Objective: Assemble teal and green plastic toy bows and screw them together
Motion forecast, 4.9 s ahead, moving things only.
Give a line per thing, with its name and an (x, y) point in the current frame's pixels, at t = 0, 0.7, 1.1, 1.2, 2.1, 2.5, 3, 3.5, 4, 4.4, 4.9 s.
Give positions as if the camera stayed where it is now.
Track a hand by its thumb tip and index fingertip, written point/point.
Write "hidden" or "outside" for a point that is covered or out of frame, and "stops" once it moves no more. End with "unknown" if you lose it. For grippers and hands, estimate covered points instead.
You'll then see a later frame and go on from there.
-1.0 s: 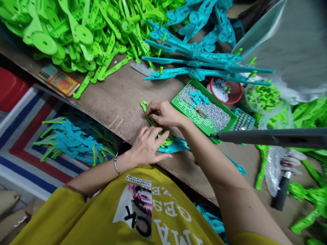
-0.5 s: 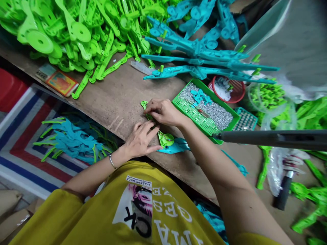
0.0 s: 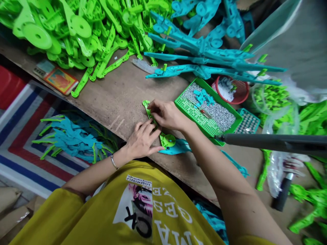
green bow limb half with wiring: (157, 127) (157, 127) (157, 126) (157, 126) (151, 118) (152, 119) (155, 121) (152, 125) stops
right hand: (155, 114)/(148, 111) (153, 112)/(147, 110) (152, 112)/(146, 111) (150, 112)/(147, 112) (152, 120)/(148, 118) (155, 121)/(146, 108) (159, 116)/(154, 102) (149, 114)/(142, 102) (154, 114)/(148, 105) (154, 113)/(151, 102) (150, 114)/(145, 107)

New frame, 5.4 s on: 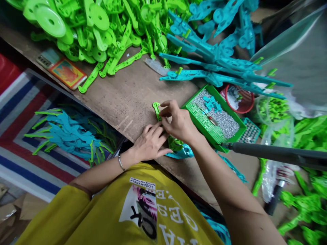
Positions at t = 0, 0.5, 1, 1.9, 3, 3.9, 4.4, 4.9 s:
clear plastic blade insert: (155, 67) (155, 67) (155, 67) (155, 67) (155, 67) (141, 87) (160, 125) (161, 128)
left hand: (172, 151)/(168, 133) (172, 151)/(169, 133) (171, 151)/(169, 133) (172, 150)/(168, 134) (168, 147)/(169, 134) (138, 103)/(135, 93) (169, 131)/(158, 108) (169, 132)/(160, 104)
right hand: (165, 119)/(161, 108) (164, 117)/(159, 111) (162, 116)/(160, 110) (163, 116)/(159, 107) (165, 122)/(158, 117) (168, 121)/(161, 105) unknown

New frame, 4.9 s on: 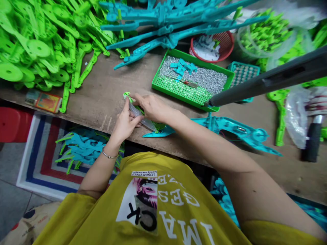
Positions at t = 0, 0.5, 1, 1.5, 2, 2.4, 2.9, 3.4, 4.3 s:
left hand: (145, 117)/(128, 95) (145, 117)/(133, 97) (149, 117)/(131, 96) (154, 125)/(131, 98) (86, 93)/(78, 84) (93, 102)/(83, 91) (88, 100)/(86, 94) (77, 113)/(66, 99) (107, 57)/(112, 39)
right hand: (138, 112)/(129, 97) (140, 112)/(133, 99) (147, 108)/(133, 100) (146, 110)/(133, 100) (148, 110)/(132, 103) (148, 110)/(133, 104) (148, 110)/(134, 103) (148, 110)/(133, 104) (147, 108)/(131, 105)

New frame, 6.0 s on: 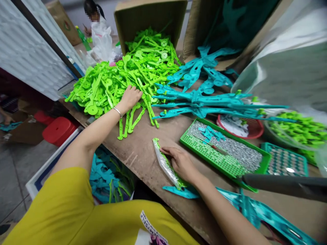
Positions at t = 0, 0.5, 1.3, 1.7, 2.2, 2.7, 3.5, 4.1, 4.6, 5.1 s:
green bow limb half with wiring: (169, 164) (167, 162) (168, 164) (165, 157) (166, 161) (166, 162) (167, 162) (169, 164) stops
green bow limb half with disc end: (141, 95) (136, 93) (169, 139) (173, 142) (171, 139) stops
left hand: (138, 95)/(141, 97) (139, 98)/(141, 80) (154, 138)/(151, 129) (154, 152)/(152, 139) (160, 157)/(155, 139) (160, 154)/(150, 137) (160, 151)/(158, 139) (161, 149)/(156, 136) (159, 142)/(158, 140) (160, 141)/(158, 138)
right hand: (174, 160)/(161, 151) (172, 158)/(159, 150) (181, 160)/(172, 145) (171, 154)/(169, 148) (163, 148)/(160, 147) (159, 150)/(161, 145) (159, 150)/(159, 145) (158, 151)/(159, 146) (159, 152)/(158, 148) (155, 160)/(161, 153)

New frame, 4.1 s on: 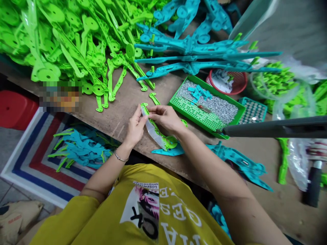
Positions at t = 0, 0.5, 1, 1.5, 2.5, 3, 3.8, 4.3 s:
left hand: (149, 115)/(142, 102) (146, 107)/(145, 105) (146, 106)/(144, 104) (171, 144)/(157, 128) (169, 139)/(158, 129) stops
right hand: (145, 117)/(146, 112) (146, 118)/(145, 113) (142, 127)/(148, 119) (143, 122)/(149, 116) (171, 137)/(167, 133) (172, 139)/(169, 134) (173, 137)/(166, 136) (171, 142)/(163, 140)

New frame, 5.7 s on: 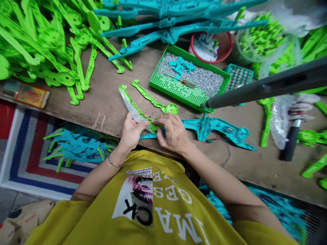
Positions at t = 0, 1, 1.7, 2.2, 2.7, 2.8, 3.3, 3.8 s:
green bow limb half with wiring: (138, 110) (141, 112) (142, 114) (140, 110) (143, 114) (142, 113) (141, 115) (145, 120)
clear plastic blade insert: (133, 112) (137, 115) (137, 114) (136, 112) (138, 115) (137, 115) (136, 116) (138, 120)
green bow limb half with disc end: (154, 102) (152, 91) (141, 108) (144, 107) (149, 92) (145, 92) (130, 79) (92, 80)
left hand: (151, 122)/(141, 114) (128, 97)/(126, 92) (122, 89)/(124, 85) (121, 87)/(124, 85) (122, 88)/(124, 85) (122, 88)/(124, 85) (118, 87)/(119, 85) (113, 102)/(105, 89)
right hand: (160, 129)/(152, 123) (161, 103)/(157, 97) (147, 116)/(142, 113) (144, 113)/(142, 105) (152, 101)/(152, 90) (152, 98)/(151, 91) (138, 87)/(136, 81) (110, 89)/(108, 75)

